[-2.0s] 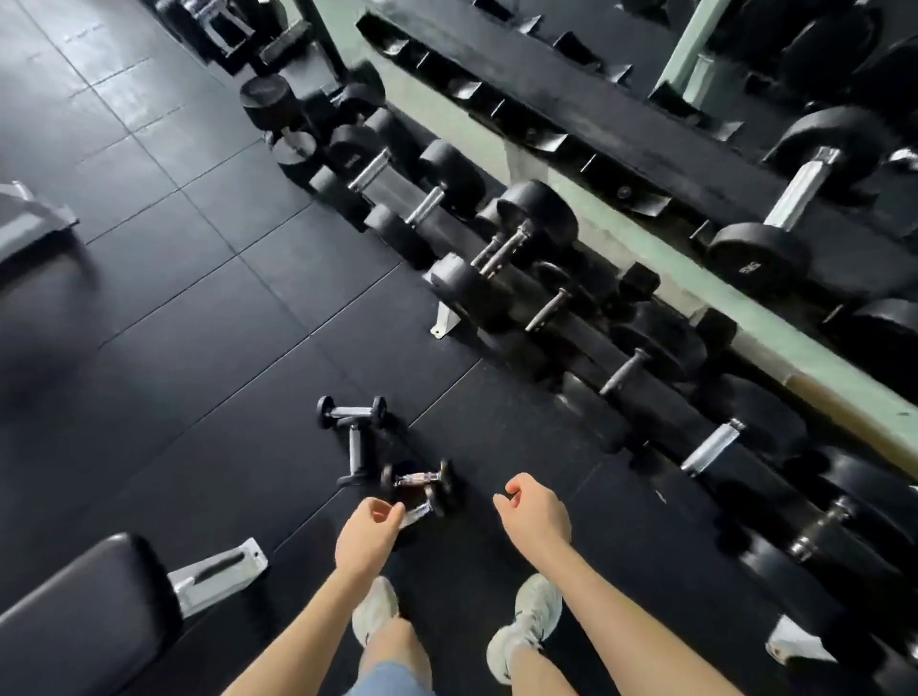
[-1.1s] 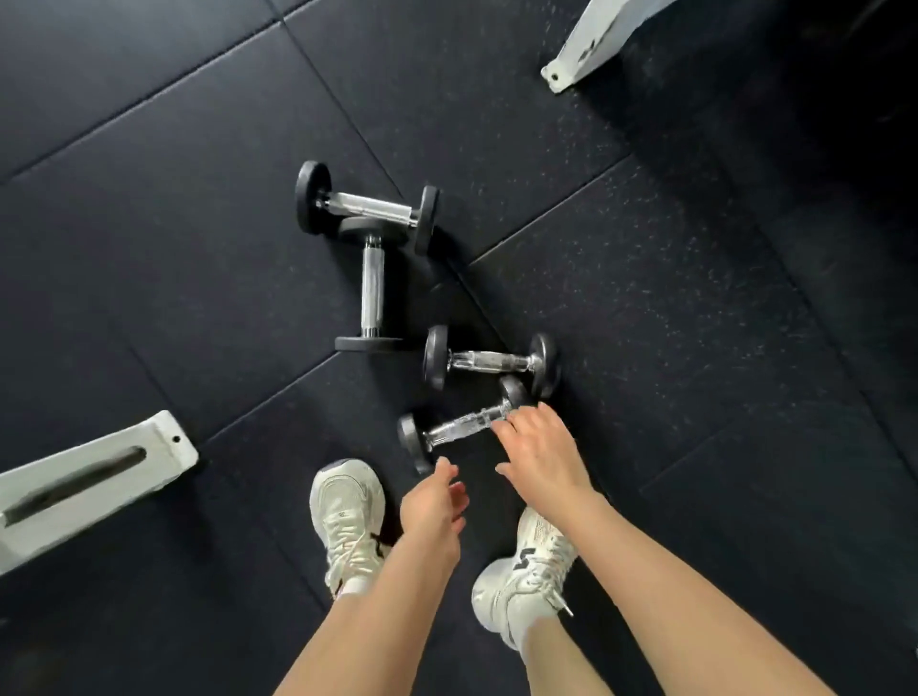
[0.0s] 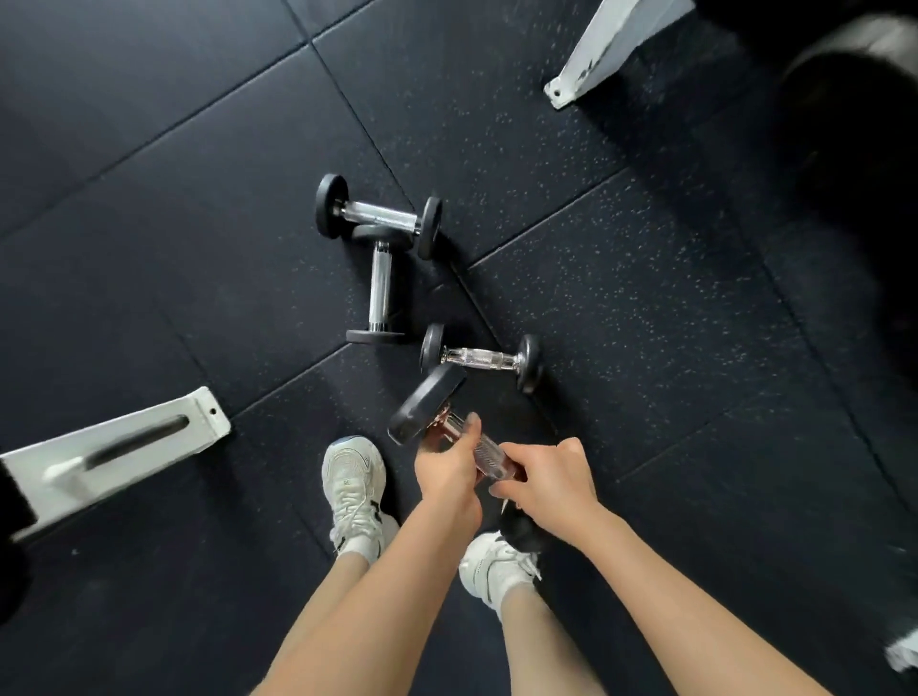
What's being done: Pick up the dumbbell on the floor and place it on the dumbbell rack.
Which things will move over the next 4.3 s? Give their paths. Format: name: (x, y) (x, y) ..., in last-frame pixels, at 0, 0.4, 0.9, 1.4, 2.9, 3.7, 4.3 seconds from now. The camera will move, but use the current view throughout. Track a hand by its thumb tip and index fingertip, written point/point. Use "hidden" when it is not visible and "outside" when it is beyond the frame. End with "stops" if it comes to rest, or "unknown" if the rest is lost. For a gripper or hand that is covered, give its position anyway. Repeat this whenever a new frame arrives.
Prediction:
small black dumbbell with contoured chrome handle: (476, 451) (903, 608) hidden hidden hidden hidden hidden
left hand: (481, 418)/(466, 428) outside/(880, 479) unknown
right hand: (488, 477)/(488, 466) outside unknown

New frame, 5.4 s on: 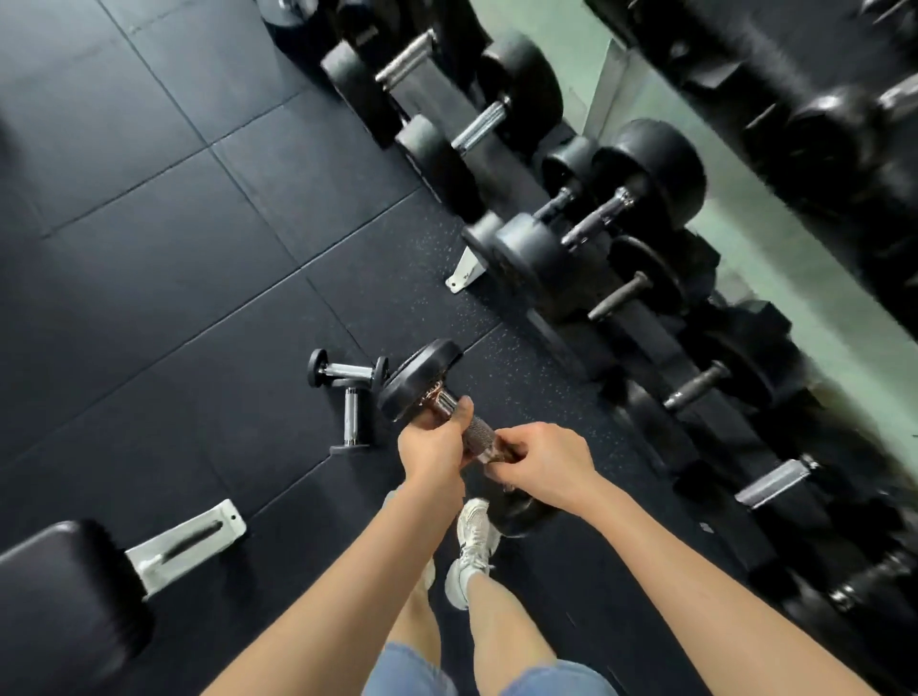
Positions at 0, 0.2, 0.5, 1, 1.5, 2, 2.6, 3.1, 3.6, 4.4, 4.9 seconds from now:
small black dumbbell with contoured chrome handle: (470, 431) (495, 385) (597, 234) outside outside outside outside stops
left hand: (470, 403)/(465, 407) (502, 339)/(483, 350) (622, 188)/(593, 197) outside outside outside outside (417, 231)/(407, 242) (306, 388)/(307, 397) (352, 404)/(353, 403) (342, 397)/(344, 399)
right hand: (482, 461)/(486, 458) (499, 425)/(509, 423) (580, 276)/(582, 267) (724, 21)/(712, 54) outside outside/(706, 15) outside (497, 242)/(503, 240) (360, 374)/(378, 374) (339, 427)/(351, 430) (329, 426)/(344, 429)

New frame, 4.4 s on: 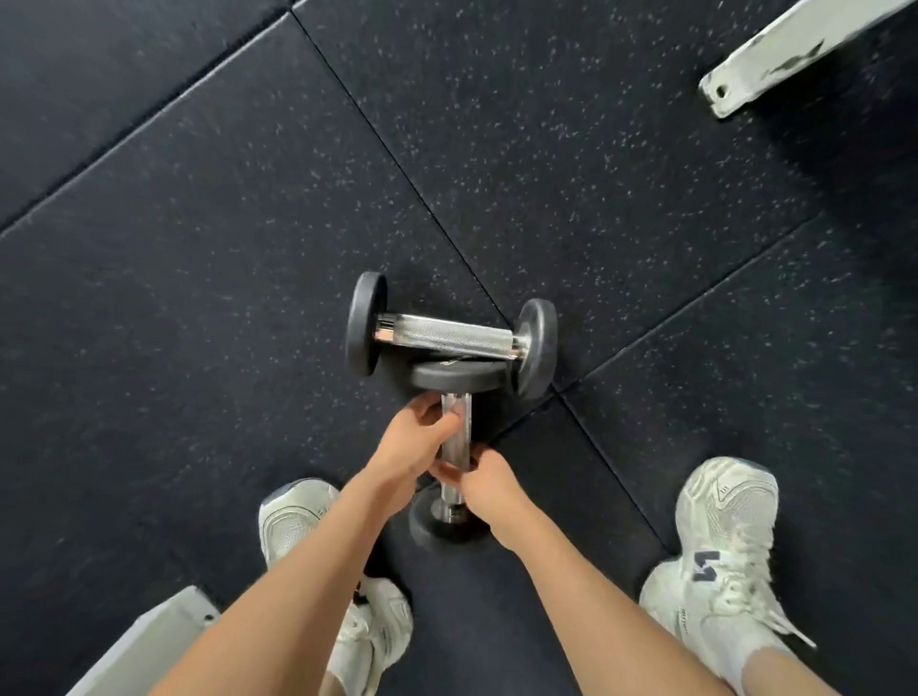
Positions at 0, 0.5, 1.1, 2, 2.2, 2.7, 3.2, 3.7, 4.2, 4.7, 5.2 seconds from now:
small black dumbbell with straight chrome handle: (455, 446) (500, 579) hidden hidden hidden hidden hidden hidden hidden hidden hidden
left hand: (458, 413)/(451, 397) (512, 522)/(500, 502) unknown
right hand: (426, 465)/(445, 454) (465, 630)/(498, 592) unknown

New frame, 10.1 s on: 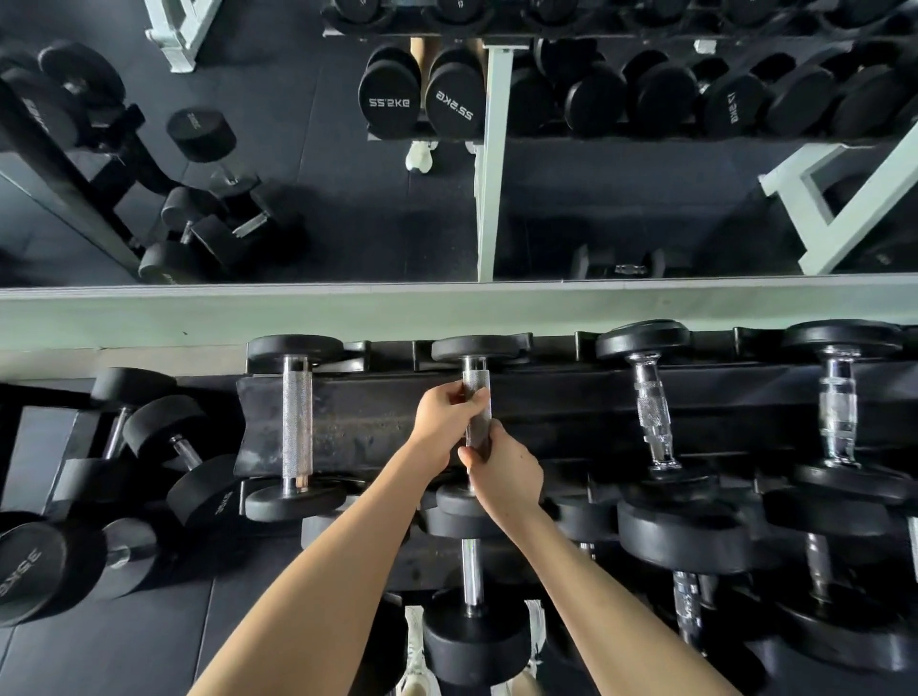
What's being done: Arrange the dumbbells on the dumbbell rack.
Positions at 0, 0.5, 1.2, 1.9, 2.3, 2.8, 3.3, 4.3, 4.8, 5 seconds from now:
small black dumbbell with contoured chrome handle: (838, 410) (838, 410) (838, 410) (838, 410) (838, 410) (841, 407) (813, 408) (831, 406) stops
left hand: (487, 393)/(483, 395) (526, 414)/(524, 419) (667, 396)/(651, 390) (668, 394)/(632, 370) (762, 476)/(733, 459) (860, 435)/(804, 426) (828, 416)/(816, 446) (912, 393)/(879, 385) outside outside
right hand: (470, 442)/(480, 435) (668, 445)/(679, 439) (649, 434)/(645, 447) (651, 431)/(653, 443) (890, 509)/(872, 497) (872, 394)/(844, 398) (799, 379)/(799, 386) outside outside outside

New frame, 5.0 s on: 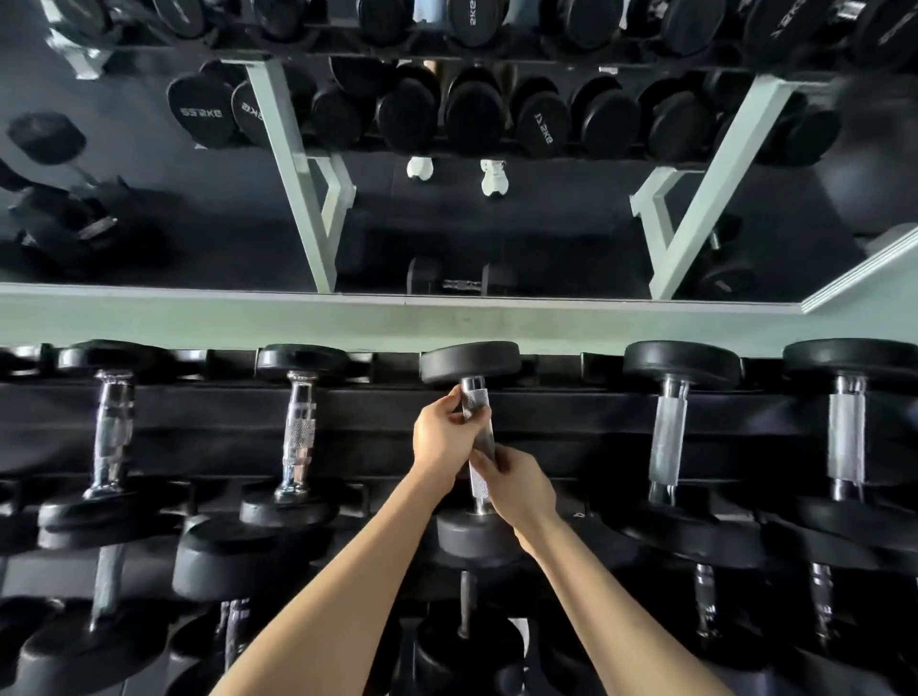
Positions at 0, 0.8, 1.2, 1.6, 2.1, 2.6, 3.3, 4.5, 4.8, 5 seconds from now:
left hand: (488, 409)/(464, 387) (497, 412)/(463, 386) (482, 434)/(471, 427) (624, 488)/(603, 477) (674, 445)/(660, 485) (663, 455)/(659, 488) (831, 450)/(803, 452) (850, 462)/(864, 477) (847, 484)/(811, 473) (865, 537)/(834, 522)
right hand: (473, 447)/(473, 464) (474, 452)/(475, 467) (636, 484)/(629, 482) (724, 472)/(718, 472) (665, 400)/(648, 411) (655, 402)/(638, 408) (877, 407)/(865, 425) (825, 395)/(810, 405) (890, 435)/(871, 427) outside

